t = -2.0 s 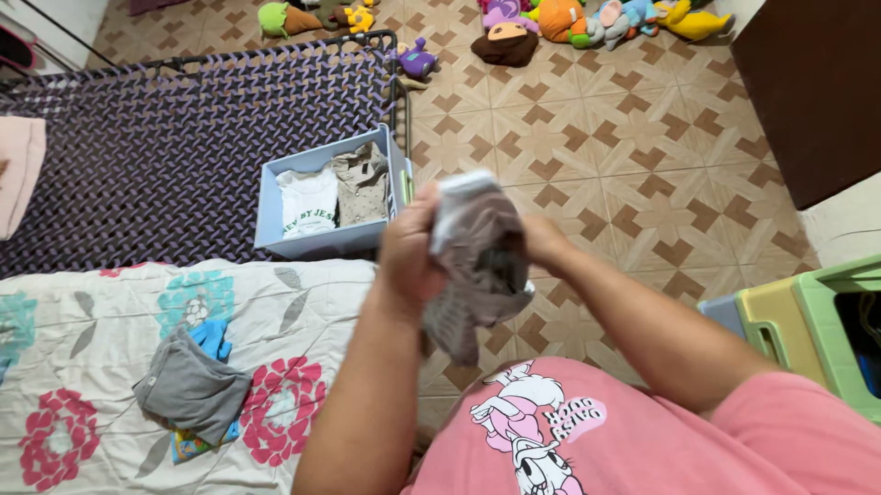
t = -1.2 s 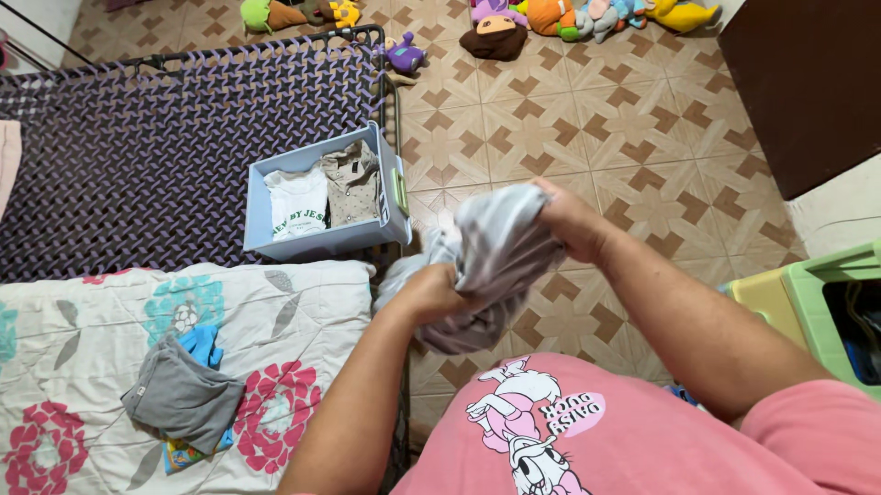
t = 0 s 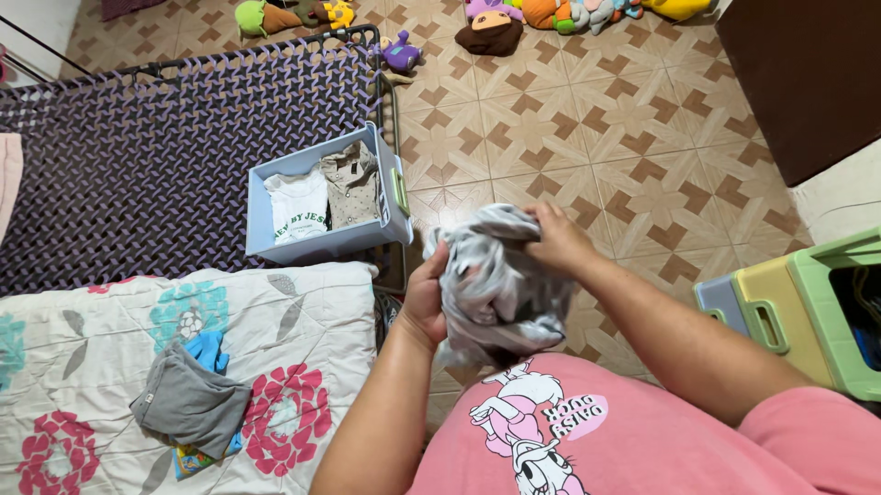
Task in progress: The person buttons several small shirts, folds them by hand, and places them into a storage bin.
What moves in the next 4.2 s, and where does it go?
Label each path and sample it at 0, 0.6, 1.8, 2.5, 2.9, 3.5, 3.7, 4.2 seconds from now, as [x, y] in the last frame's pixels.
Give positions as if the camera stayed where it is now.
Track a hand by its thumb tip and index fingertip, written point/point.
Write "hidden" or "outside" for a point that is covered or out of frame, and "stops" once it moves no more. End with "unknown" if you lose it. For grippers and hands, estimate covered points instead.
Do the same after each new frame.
gray and white striped shirt: [501, 286] [501, 236] [513, 260] [500, 279] [485, 289] [475, 253] [470, 261] [442, 266]
left hand: [445, 242]/[487, 241] [433, 284]/[441, 251] [483, 272]/[506, 256] [445, 254]/[498, 255] [401, 244]/[496, 226] [403, 254]/[425, 238] [386, 257]/[406, 241] [411, 245]/[441, 220]
right hand: [528, 237]/[526, 213] [596, 142]/[591, 159] [509, 199]/[502, 200] [507, 214]/[509, 220] [517, 204]/[516, 194] [559, 189]/[548, 196] [590, 162]/[578, 179] [488, 290]/[473, 280]

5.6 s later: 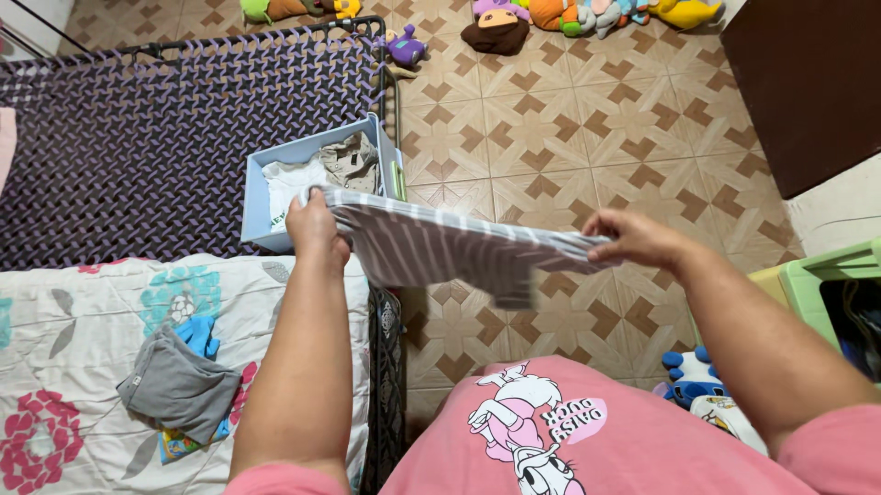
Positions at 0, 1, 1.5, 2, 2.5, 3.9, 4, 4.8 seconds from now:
gray and white striped shirt: [454, 250] [478, 229] [482, 246] [533, 199] [479, 216] [489, 209] [471, 207] [362, 243]
left hand: [314, 186]/[321, 183] [428, 117]/[430, 130] [329, 231]/[337, 242] [395, 303]/[396, 312] [329, 229]/[331, 236] [464, 126]/[470, 120] [413, 119]/[427, 111] [197, 310]/[232, 299]
right hand: [591, 255]/[587, 240] [533, 244]/[523, 241] [648, 156]/[632, 167] [660, 113]/[652, 117] [634, 149]/[638, 136] [506, 180]/[506, 169] [534, 215]/[534, 199] [503, 161]/[489, 147]

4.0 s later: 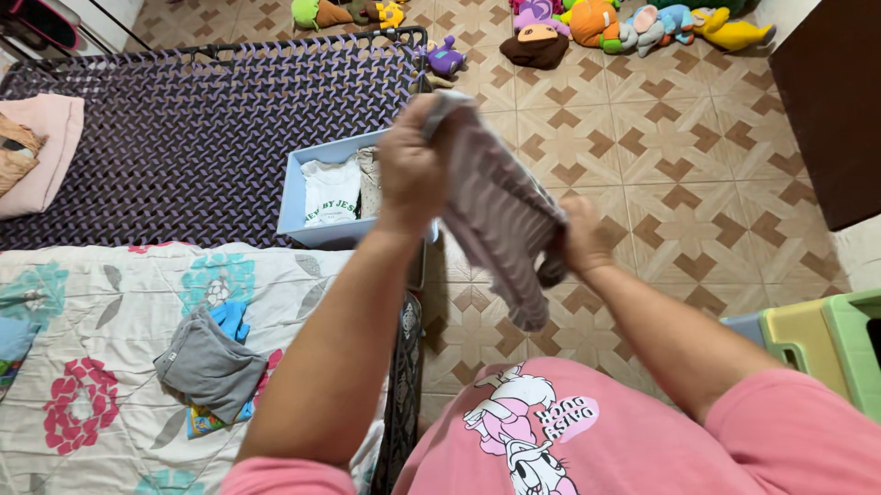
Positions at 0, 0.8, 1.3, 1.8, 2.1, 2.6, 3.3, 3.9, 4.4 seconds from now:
gray and white striped shirt: [496, 209] [386, 236] [350, 322] [223, 320] [330, 358] [366, 371] [355, 365] [377, 364] [373, 355]
folded plain gray garment: [209, 367] [209, 367] [209, 367] [209, 367] [209, 367] [209, 367] [209, 367] [235, 340] [232, 334]
blue cartoon print T-shirt: [230, 322] [230, 322] [230, 322] [230, 322] [230, 322] [230, 322] [230, 322] [230, 322] [268, 335]
left hand: [449, 118]/[463, 111] [225, 288]/[257, 281] [206, 416]/[214, 403] [132, 468]/[123, 487] [322, 484]/outside outside [314, 420]/[303, 426] [248, 345]/[220, 362] [289, 383]/[273, 410]
right hand: [556, 223]/[557, 207] [531, 166]/[518, 152] [452, 189]/[448, 189] [305, 178]/[307, 170] [394, 266]/[397, 254] [430, 285]/[432, 271] [371, 290]/[369, 287] [361, 295]/[352, 284] [356, 294]/[352, 280]

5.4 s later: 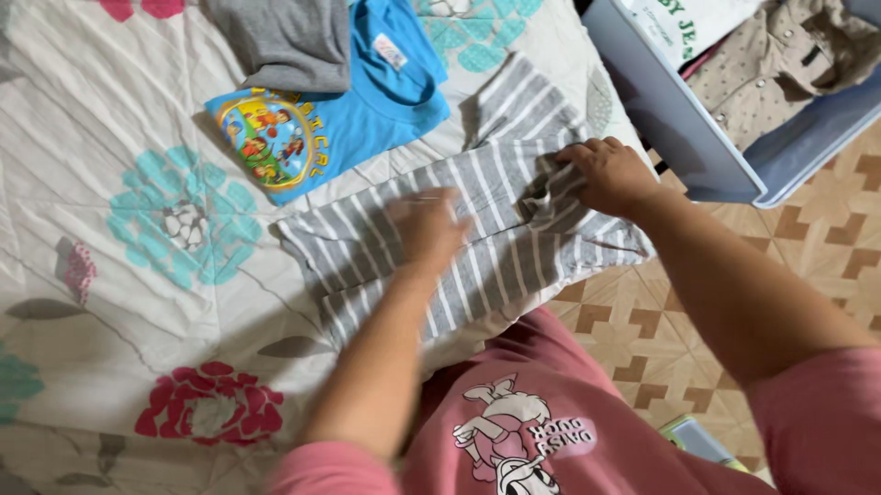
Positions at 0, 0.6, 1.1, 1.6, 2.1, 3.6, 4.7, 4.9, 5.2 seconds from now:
gray and white striped shirt: [475, 227] [448, 220] [455, 238] [454, 243] [467, 265] [498, 265] [618, 232] [635, 209] [712, 114]
left hand: [469, 222]/[454, 192] [534, 237]/[539, 235] [373, 225]/[345, 189] [304, 272]/[284, 260] [372, 379]/[362, 353] [395, 354]/[389, 322] [595, 302]/[611, 269] [624, 310]/[660, 284] [648, 255]/[668, 205]
right hand: [580, 196]/[561, 155] [611, 228]/[598, 220] [544, 137]/[559, 113] [539, 108]/[530, 82] [608, 228]/[589, 208] [457, 327]/[452, 266] [674, 204]/[599, 204] [667, 209]/[629, 201] [765, 130]/[727, 88]

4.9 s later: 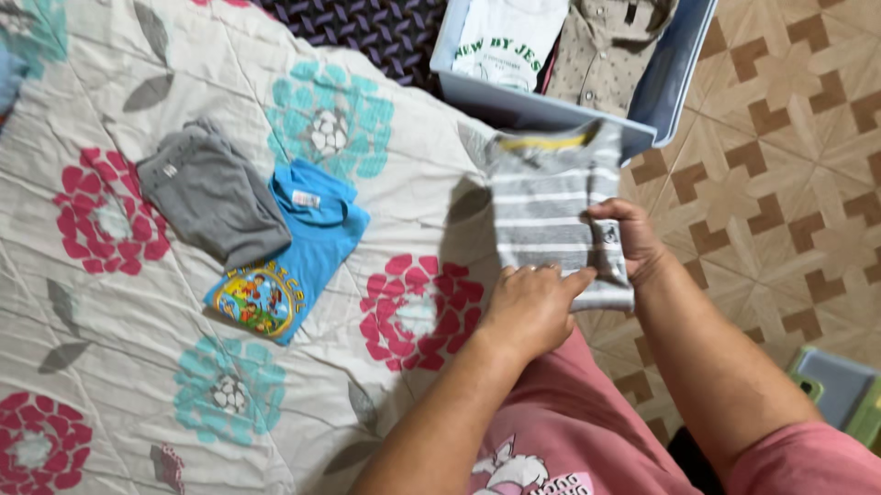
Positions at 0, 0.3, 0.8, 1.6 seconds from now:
gray and white striped shirt: [557, 217] [596, 116] [522, 37] [535, 5]
left hand: [567, 305]/[590, 274] [566, 255]/[569, 210] [569, 164]/[561, 129] [533, 166]/[523, 139]
right hand: [591, 205]/[565, 207] [639, 114]/[599, 91] [576, 53]/[563, 60] [510, 75]/[516, 2]

